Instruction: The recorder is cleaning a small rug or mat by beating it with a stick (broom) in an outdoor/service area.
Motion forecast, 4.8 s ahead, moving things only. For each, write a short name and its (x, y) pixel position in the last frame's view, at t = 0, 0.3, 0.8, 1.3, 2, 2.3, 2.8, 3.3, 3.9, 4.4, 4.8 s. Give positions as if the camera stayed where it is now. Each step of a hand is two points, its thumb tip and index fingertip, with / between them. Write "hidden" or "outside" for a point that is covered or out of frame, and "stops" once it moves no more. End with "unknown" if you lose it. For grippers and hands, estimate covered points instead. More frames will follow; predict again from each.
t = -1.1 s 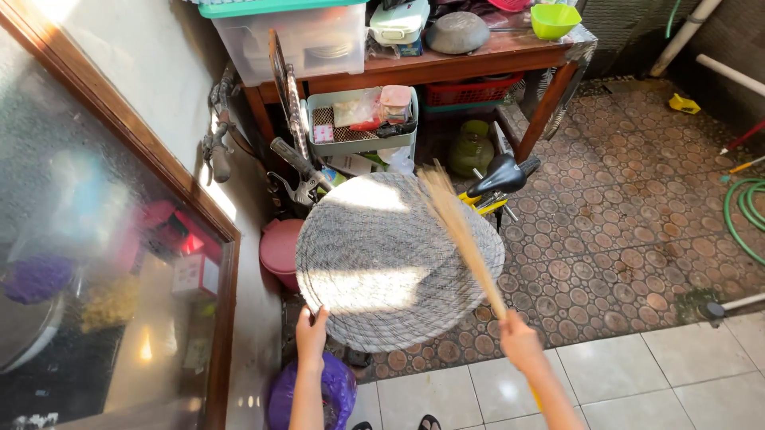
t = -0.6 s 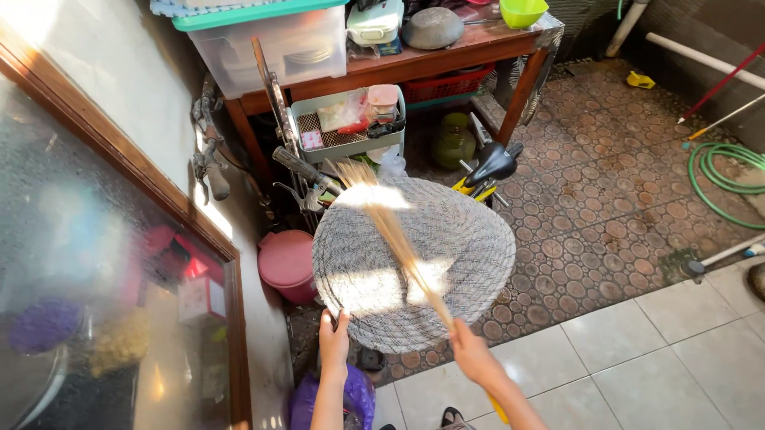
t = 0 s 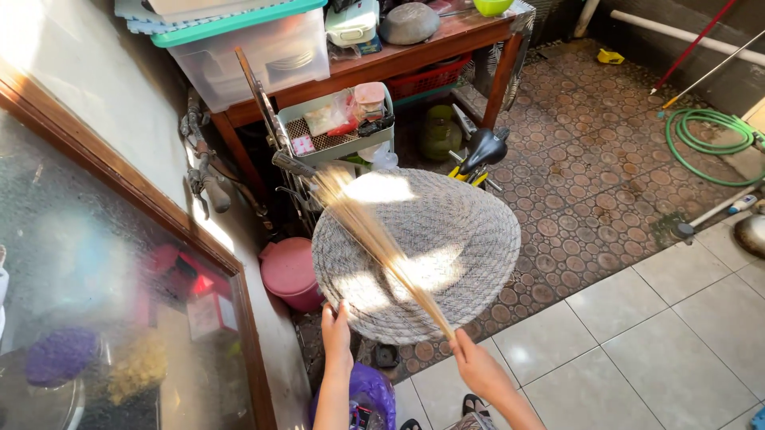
left hand: (344, 302)/(345, 294) (333, 298)/(337, 299) (337, 294)/(337, 288) (330, 243)/(327, 241) (365, 297)/(365, 295) (356, 291)/(356, 290) (358, 289)/(356, 286) (360, 291)/(358, 292) (363, 294)/(361, 299) (366, 294)/(362, 295) (363, 295)/(358, 293)
right hand: (453, 342)/(457, 344) (528, 317)/(529, 330) (506, 316)/(510, 320) (508, 322)/(500, 328) (519, 317)/(514, 321) (454, 338)/(456, 337) (477, 340)/(478, 334) (502, 314)/(504, 315) (479, 322)/(481, 327) (491, 317)/(494, 322) (475, 333)/(479, 333)

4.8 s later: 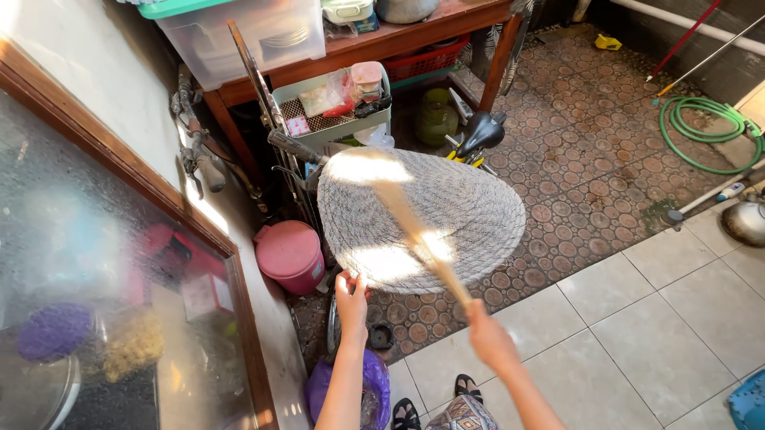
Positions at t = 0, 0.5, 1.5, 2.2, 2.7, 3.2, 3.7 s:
right hand: (471, 312)/(475, 312) (476, 312)/(480, 312) (540, 252)/(542, 262) (534, 234)/(536, 239) (557, 234)/(558, 237) (545, 252)/(545, 248) (524, 258)/(523, 256)

